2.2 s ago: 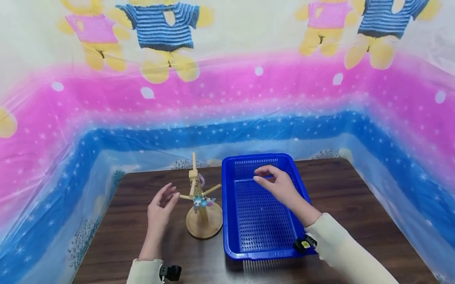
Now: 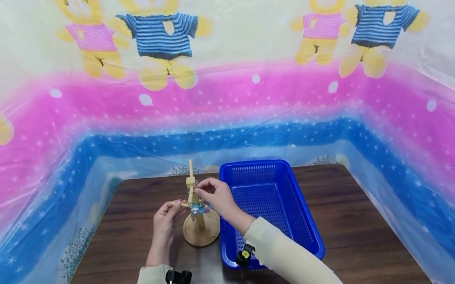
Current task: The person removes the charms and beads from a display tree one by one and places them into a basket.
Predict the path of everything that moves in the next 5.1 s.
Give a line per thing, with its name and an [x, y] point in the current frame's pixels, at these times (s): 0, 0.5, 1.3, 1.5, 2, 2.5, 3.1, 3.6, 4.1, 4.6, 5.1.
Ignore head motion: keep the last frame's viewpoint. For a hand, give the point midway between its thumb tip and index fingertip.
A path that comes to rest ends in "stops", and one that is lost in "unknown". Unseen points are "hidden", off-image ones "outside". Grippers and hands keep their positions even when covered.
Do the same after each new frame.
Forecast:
blue charm keychain: [198, 209] [198, 210] [197, 210] [197, 212] [198, 216] [198, 219] [197, 222] [204, 227] [228, 219] [238, 214] [240, 219]
right hand: [193, 187] [193, 187] [192, 190] [192, 192] [193, 195] [193, 198] [193, 201] [200, 204] [223, 197] [234, 197] [235, 202]

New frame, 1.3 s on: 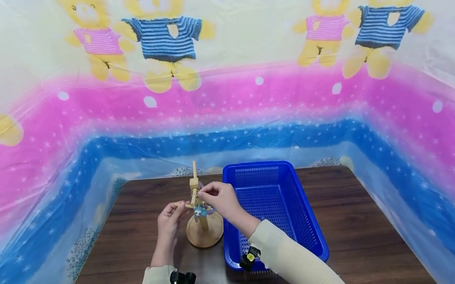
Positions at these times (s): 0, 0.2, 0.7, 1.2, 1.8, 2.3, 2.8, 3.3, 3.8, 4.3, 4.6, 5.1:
blue charm keychain: [200, 211] [201, 213] [201, 216] [201, 220] [201, 223] [208, 228] [231, 220] [241, 215] [243, 221] [240, 222] [240, 221] [239, 219]
right hand: [196, 191] [196, 193] [196, 196] [196, 199] [196, 201] [204, 204] [226, 198] [237, 198] [238, 203] [236, 201] stops

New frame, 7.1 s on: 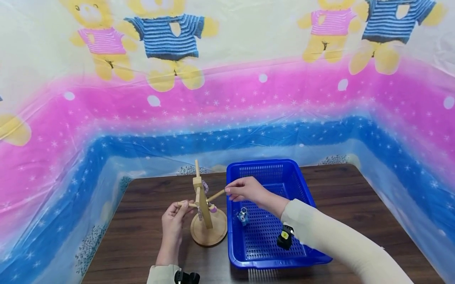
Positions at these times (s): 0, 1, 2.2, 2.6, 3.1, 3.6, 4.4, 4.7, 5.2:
left hand: [186, 199] [186, 199] [192, 190] [197, 190] [199, 189] [196, 188] [172, 177] stops
right hand: [222, 188] [219, 195] [204, 212] [195, 214] stops

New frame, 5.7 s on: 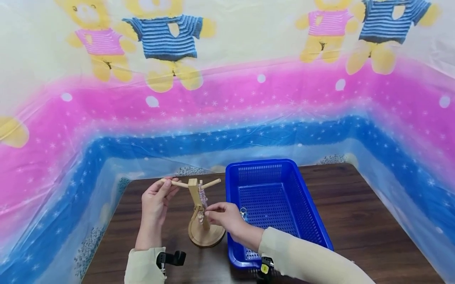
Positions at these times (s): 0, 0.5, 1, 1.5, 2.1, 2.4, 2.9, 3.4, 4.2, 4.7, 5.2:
pink charm keychain: [201, 218] [200, 216] [198, 217] [198, 217] [197, 221] [193, 225] [191, 229] [192, 230] [206, 226] [222, 214] [236, 210]
right hand: [203, 209] [201, 206] [199, 206] [200, 207] [198, 211] [196, 214] [195, 218] [196, 218] [208, 215] [223, 204] [235, 200]

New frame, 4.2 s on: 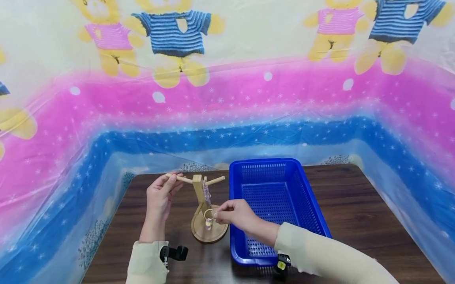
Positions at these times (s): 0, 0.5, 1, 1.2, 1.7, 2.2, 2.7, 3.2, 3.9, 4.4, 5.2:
pink charm keychain: [209, 222] [226, 211] [240, 207] [245, 209] [255, 215] [257, 215] [257, 212] [257, 208] stops
right hand: [212, 212] [227, 201] [239, 197] [243, 198] [251, 204] [254, 204] [255, 199] [256, 198] [259, 196] stops

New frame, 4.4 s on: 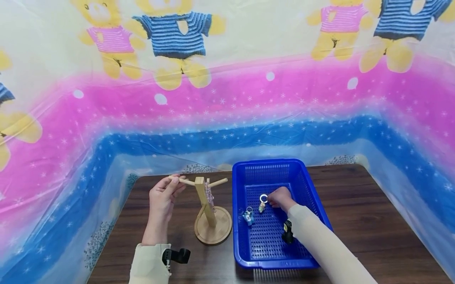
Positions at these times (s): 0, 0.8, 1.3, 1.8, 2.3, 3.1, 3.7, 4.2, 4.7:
left hand: [178, 173] [178, 173] [178, 173] [178, 173] [178, 173] [180, 171] [188, 166] [194, 162] [201, 160]
right hand: [262, 197] [262, 195] [249, 191] [235, 180] [223, 178] [222, 182] [215, 194] [207, 199] [198, 201]

